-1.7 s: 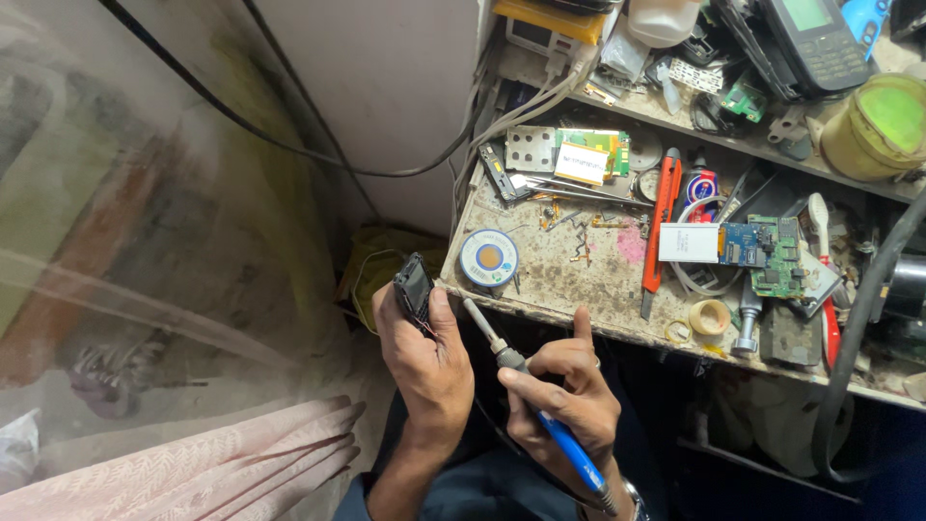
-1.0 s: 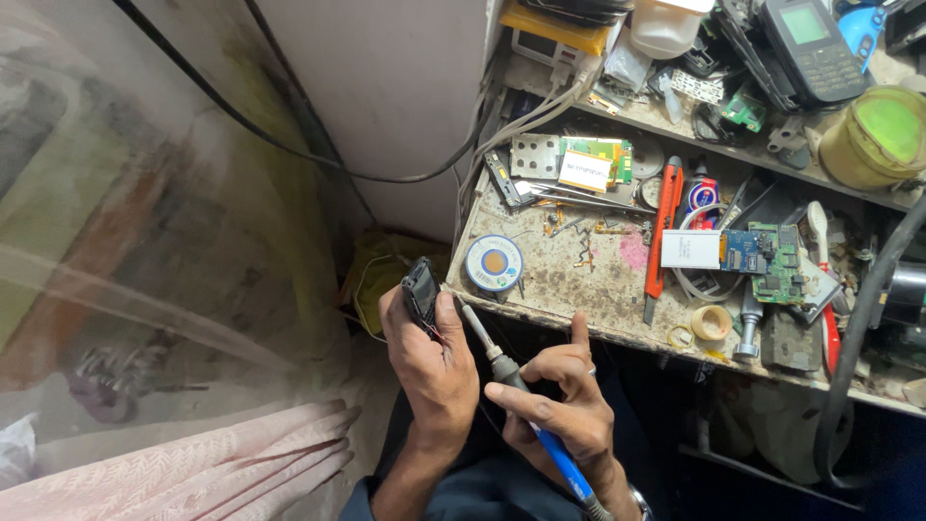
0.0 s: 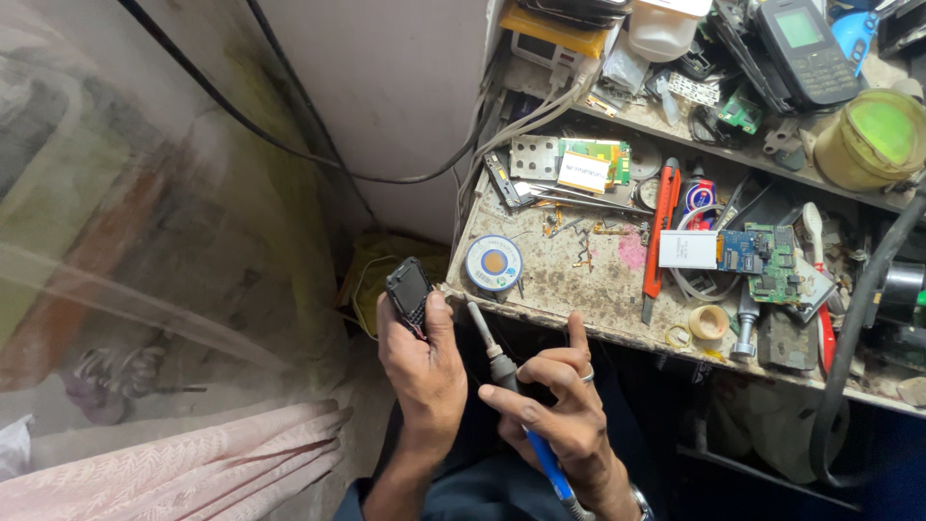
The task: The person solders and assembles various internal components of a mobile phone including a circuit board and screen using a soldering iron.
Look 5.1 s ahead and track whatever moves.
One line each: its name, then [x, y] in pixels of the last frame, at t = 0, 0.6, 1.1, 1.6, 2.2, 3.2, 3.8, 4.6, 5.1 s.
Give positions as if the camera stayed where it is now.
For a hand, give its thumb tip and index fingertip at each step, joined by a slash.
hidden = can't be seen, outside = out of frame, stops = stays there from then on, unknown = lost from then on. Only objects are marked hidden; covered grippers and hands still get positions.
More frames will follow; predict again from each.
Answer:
black mobile phone: [409, 295] [426, 296] [437, 296] [507, 319] [764, 329] [776, 337] stops
blue-handled soldering iron: [521, 407] [577, 405] [570, 391] [778, 469] outside [870, 519] [854, 515] [837, 509] [835, 508]
left hand: [437, 294]/[429, 295] [453, 297]/[431, 282] [462, 299]/[438, 283] [547, 322]/[523, 308] [780, 343]/[758, 305] [786, 354]/[757, 347] stops
right hand: [510, 398]/[485, 392] [554, 393]/[550, 376] [555, 388]/[558, 359] [757, 455]/[767, 429] [857, 497]/[872, 478] [846, 490]/[862, 477] [826, 484]/[847, 473] [806, 476]/[830, 468] [809, 475]/[831, 468]

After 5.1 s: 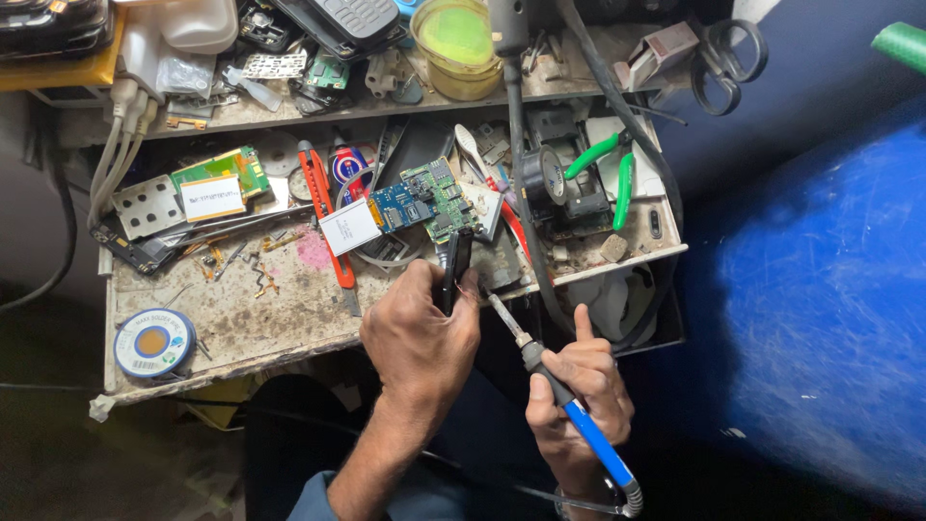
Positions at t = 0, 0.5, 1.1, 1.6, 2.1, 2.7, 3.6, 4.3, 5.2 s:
black mobile phone: [456, 269] [445, 273] [143, 417] [79, 432] [117, 415] [159, 322] [235, 228] [265, 227] [259, 232]
blue-handled soldering iron: [558, 391] [589, 396] [431, 325] [345, 260] [333, 260] [345, 324] [356, 180] [340, 178] [418, 190]
orange utility knife: [327, 216] [327, 216] [327, 216] [327, 216] [304, 227] [231, 291] [358, 182] [338, 177] [410, 190]
left hand: [474, 276]/[446, 291] [463, 282]/[436, 301] [175, 408]/[161, 377] [111, 427]/[135, 406] [165, 407]/[162, 362] [240, 319]/[225, 293] [266, 246]/[250, 224] [292, 238]/[263, 201] [287, 240]/[269, 216]
right hand: [536, 372]/[544, 357] [569, 386]/[585, 361] [408, 318]/[386, 309] [323, 285]/[331, 273] [308, 270]/[313, 259] [279, 360]/[305, 344] [305, 199]/[310, 181] [293, 192]/[299, 172] [369, 209]/[385, 181]

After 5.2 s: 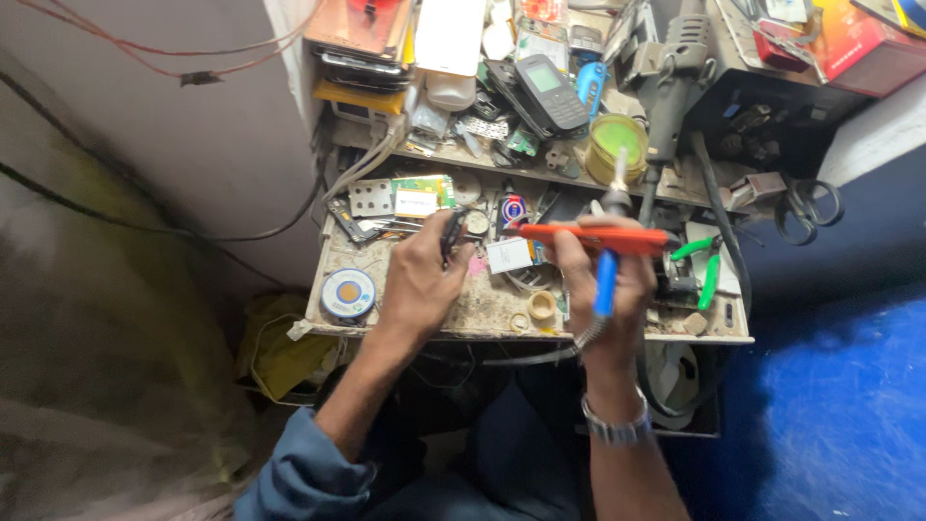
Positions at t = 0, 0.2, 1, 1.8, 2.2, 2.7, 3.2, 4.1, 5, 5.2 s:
black mobile phone: [451, 236] [447, 245] [475, 292] [471, 296] [468, 294] [375, 306] [380, 301] [566, 307] [580, 315] [585, 321]
blue-handled soldering iron: [611, 239] [683, 361] [627, 419] [629, 419] [642, 428] [489, 265] [439, 221] [657, 416] [662, 427] [674, 430]
orange utility knife: [596, 237] [662, 371] [595, 427] [602, 425] [612, 434] [484, 298] [434, 260] stops
left hand: [471, 247]/[461, 227] [469, 255]/[462, 243] [488, 297]/[495, 277] [483, 299]/[492, 289] [481, 299]/[489, 287] [382, 290]/[397, 265] [392, 289]/[385, 269] [583, 314]/[557, 272] [594, 319]/[586, 281] [601, 326]/[594, 286]
right hand: [568, 241]/[586, 226] [624, 349]/[653, 344] [577, 412]/[594, 413] [582, 406]/[604, 408] [589, 412]/[615, 414] [493, 296]/[480, 283] [445, 243]/[434, 232] [646, 421]/[670, 385] [645, 416]/[661, 396] [667, 415]/[678, 404]

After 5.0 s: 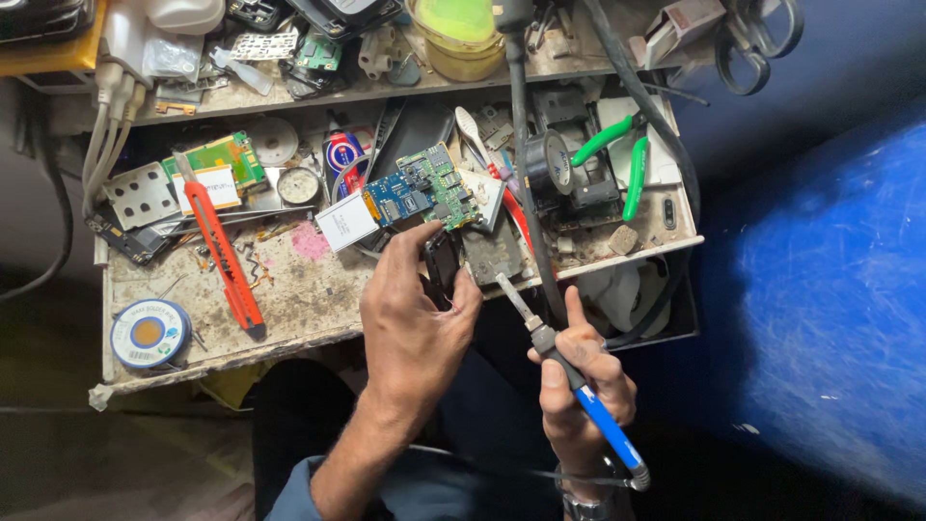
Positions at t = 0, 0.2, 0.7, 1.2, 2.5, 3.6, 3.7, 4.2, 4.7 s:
black mobile phone: [440, 269] [448, 275] hidden hidden [423, 271] stops
blue-handled soldering iron: [570, 376] [584, 377] hidden hidden [545, 380] [543, 379] [541, 379] [538, 384] [537, 386]
right hand: [551, 365]/[564, 339] [573, 361]/[588, 342] [213, 224]/[226, 203] [354, 247]/[365, 227] [529, 374]/[540, 356] [530, 374]/[535, 350] [528, 374]/[533, 351] [520, 376]/[527, 359] [520, 381]/[527, 361]

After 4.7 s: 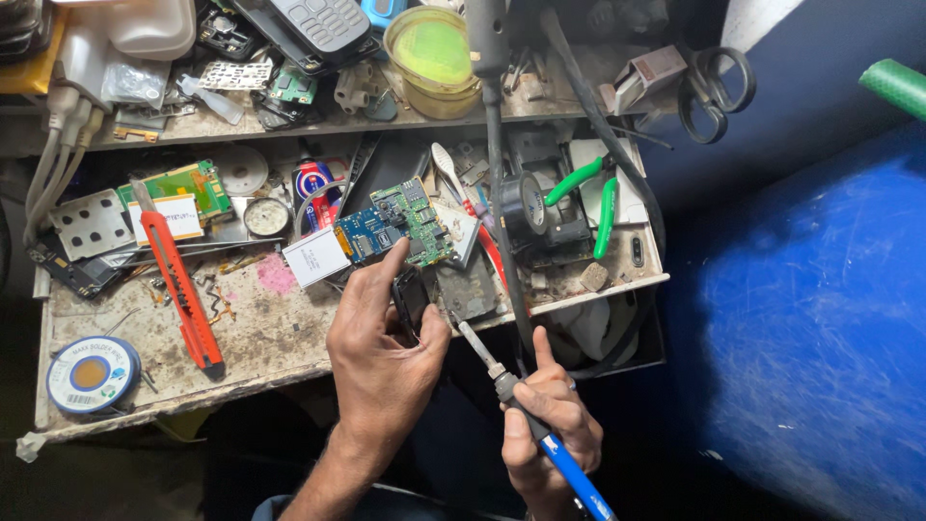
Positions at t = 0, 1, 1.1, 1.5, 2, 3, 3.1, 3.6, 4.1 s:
black mobile phone: [411, 301] [412, 304] [411, 304] [412, 303] [415, 304] [415, 301] [416, 302] [417, 305] [435, 347]
blue-handled soldering iron: [531, 417] [527, 417] [526, 417] [531, 417] [533, 415] [539, 412] [539, 412] [546, 416] [517, 364]
left hand: [430, 308]/[402, 237] [432, 307]/[405, 240] [432, 305]/[407, 238] [432, 306]/[406, 239] [433, 308]/[407, 243] [433, 307]/[406, 237] [435, 307]/[410, 238] [438, 309]/[413, 239] [455, 356]/[449, 283]
right hand: [512, 410]/[521, 391] [508, 411]/[509, 397] [509, 411]/[509, 395] [511, 411]/[515, 394] [519, 407]/[525, 386] [529, 408]/[535, 377] [527, 406]/[533, 378] [535, 412]/[543, 384] [470, 361]/[494, 344]

